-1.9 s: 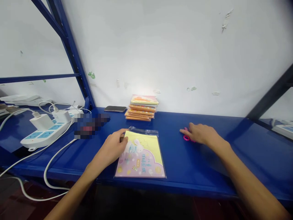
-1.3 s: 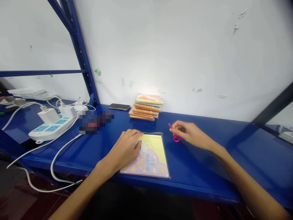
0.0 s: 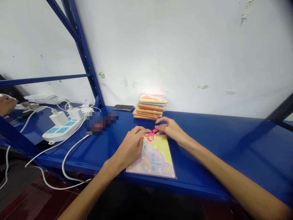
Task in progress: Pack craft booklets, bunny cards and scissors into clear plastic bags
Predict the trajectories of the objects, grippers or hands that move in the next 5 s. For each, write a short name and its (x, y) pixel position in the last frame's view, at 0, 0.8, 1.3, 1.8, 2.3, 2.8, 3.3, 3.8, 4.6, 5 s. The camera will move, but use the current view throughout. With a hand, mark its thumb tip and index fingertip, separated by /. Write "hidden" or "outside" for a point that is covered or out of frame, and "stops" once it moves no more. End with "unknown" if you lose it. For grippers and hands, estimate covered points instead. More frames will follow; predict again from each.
pink scissors: (152, 133) (152, 144) (153, 140) (155, 145) (150, 154) stops
clear plastic bag: (152, 154) (151, 154) (152, 148) (153, 138) (150, 152) stops
yellow craft booklet: (153, 152) (153, 152) (154, 147) (153, 138) (150, 150) stops
lilac bunny card: (149, 161) (148, 161) (149, 156) (147, 147) (147, 159) stops
left hand: (142, 136)/(151, 132) (142, 135)/(148, 131) (136, 131)/(136, 121) (136, 123)/(134, 111) (134, 133)/(138, 130) (136, 133)/(138, 135) (140, 136)/(145, 129) (143, 138)/(147, 140) (148, 145)/(151, 139) (149, 145)/(151, 140)
right hand: (155, 127)/(156, 124) (153, 127)/(153, 129) (160, 122)/(160, 127) (166, 111)/(165, 114) (160, 131)/(158, 134) (164, 133)/(159, 134) (166, 134)/(165, 136) (161, 135)/(154, 135) (163, 133)/(155, 137) (162, 133)/(154, 137)

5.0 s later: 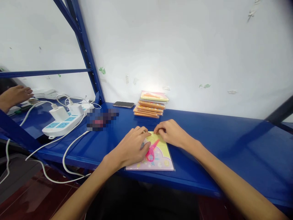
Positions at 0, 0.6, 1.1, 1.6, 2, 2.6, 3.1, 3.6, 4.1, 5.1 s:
pink scissors: (152, 151) (152, 151) (152, 151) (152, 151) (152, 151) (151, 155) (149, 126) (153, 94) stops
clear plastic bag: (151, 150) (150, 150) (150, 150) (150, 150) (149, 150) (149, 154) (147, 125) (154, 94) stops
yellow craft booklet: (152, 149) (152, 149) (152, 149) (152, 149) (152, 149) (150, 151) (147, 122) (154, 95) stops
lilac bunny card: (149, 158) (149, 158) (149, 158) (149, 158) (149, 158) (146, 161) (144, 131) (153, 96) stops
left hand: (149, 142)/(152, 137) (150, 142)/(151, 137) (144, 138)/(148, 135) (145, 137)/(147, 137) (138, 133)/(138, 127) (141, 133)/(139, 132) (123, 109)/(128, 111) (123, 116)/(126, 120) (138, 128)/(139, 132) unknown
right hand: (162, 130)/(155, 135) (161, 131)/(155, 136) (159, 131)/(153, 135) (161, 130)/(155, 134) (162, 128)/(158, 129) (155, 133)/(158, 136) (159, 124)/(152, 116) (164, 91)/(165, 99) (175, 111)/(174, 113) (173, 117)/(173, 114)

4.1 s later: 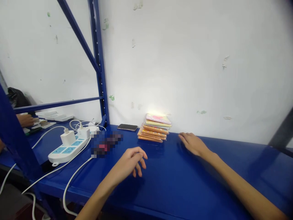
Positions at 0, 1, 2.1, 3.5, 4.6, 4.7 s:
right hand: (179, 136)/(178, 137) (177, 141)/(177, 138) (177, 141)/(177, 138) (177, 142)/(177, 138) (177, 145)/(176, 139) (177, 145)/(176, 139)

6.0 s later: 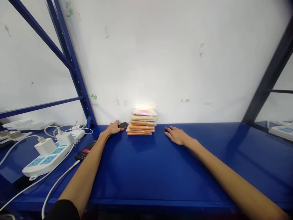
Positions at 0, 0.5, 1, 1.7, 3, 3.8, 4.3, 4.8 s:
pink scissors: (144, 112) (144, 112) (144, 112) (144, 112) (144, 112) (142, 113) (165, 130) (175, 139)
clear plastic bag: (144, 112) (144, 112) (144, 112) (144, 112) (144, 112) (142, 114) (165, 129) (177, 144)
yellow craft booklet: (144, 113) (144, 113) (144, 113) (144, 113) (144, 113) (143, 114) (165, 127) (176, 142)
lilac bunny card: (143, 114) (143, 114) (143, 114) (143, 114) (143, 114) (143, 116) (165, 134) (179, 148)
right hand: (165, 136)/(165, 130) (165, 136)/(164, 130) (166, 136)/(165, 130) (166, 136)/(165, 130) (165, 136)/(165, 130) (167, 125)/(164, 126) (167, 121)/(163, 124) (170, 131)/(169, 134)

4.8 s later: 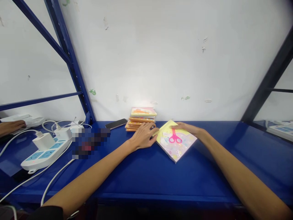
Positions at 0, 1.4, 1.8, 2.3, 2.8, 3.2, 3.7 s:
pink scissors: (174, 136) (183, 144) (181, 142) (182, 138) (191, 129) stops
clear plastic bag: (176, 141) (182, 148) (185, 151) (200, 147) (200, 139) (204, 137) (206, 135)
yellow craft booklet: (175, 139) (179, 147) (172, 143) (170, 138) (167, 132) (172, 134) (175, 133)
lilac bunny card: (178, 145) (185, 153) (178, 148) (176, 141) (175, 133) (182, 134) (193, 124)
left hand: (157, 135)/(159, 131) (166, 139)/(164, 144) (163, 132)/(162, 138) (162, 131)/(160, 136) (163, 126)/(155, 129) (166, 131)/(159, 134) (167, 136)/(169, 136)
right hand: (170, 128)/(168, 131) (178, 137)/(172, 138) (187, 144)/(175, 141) (192, 139)/(185, 138) (197, 135)/(192, 129) (184, 120)/(189, 131) (189, 109)/(187, 117)

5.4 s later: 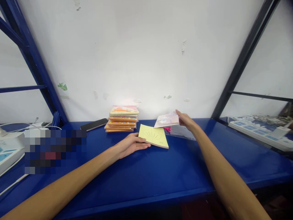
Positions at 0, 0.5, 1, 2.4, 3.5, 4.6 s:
clear plastic bag: (180, 132) (180, 132) (182, 135) (186, 137) stops
lilac bunny card: (168, 120) (156, 123) (152, 125) stops
pink craft pack with orange scissors: (124, 109) (124, 109) (124, 109) (124, 109) (124, 109) (129, 118)
left hand: (147, 139)/(149, 136) (149, 148)/(146, 135) (148, 147)/(143, 131) (146, 146)/(143, 133) (146, 147)/(143, 132) (122, 121)/(130, 121)
right hand: (174, 112)/(173, 116) (164, 122)/(164, 122) (167, 127)/(168, 125) (168, 126)/(169, 124) (159, 129)/(167, 128) (153, 117)/(154, 121)

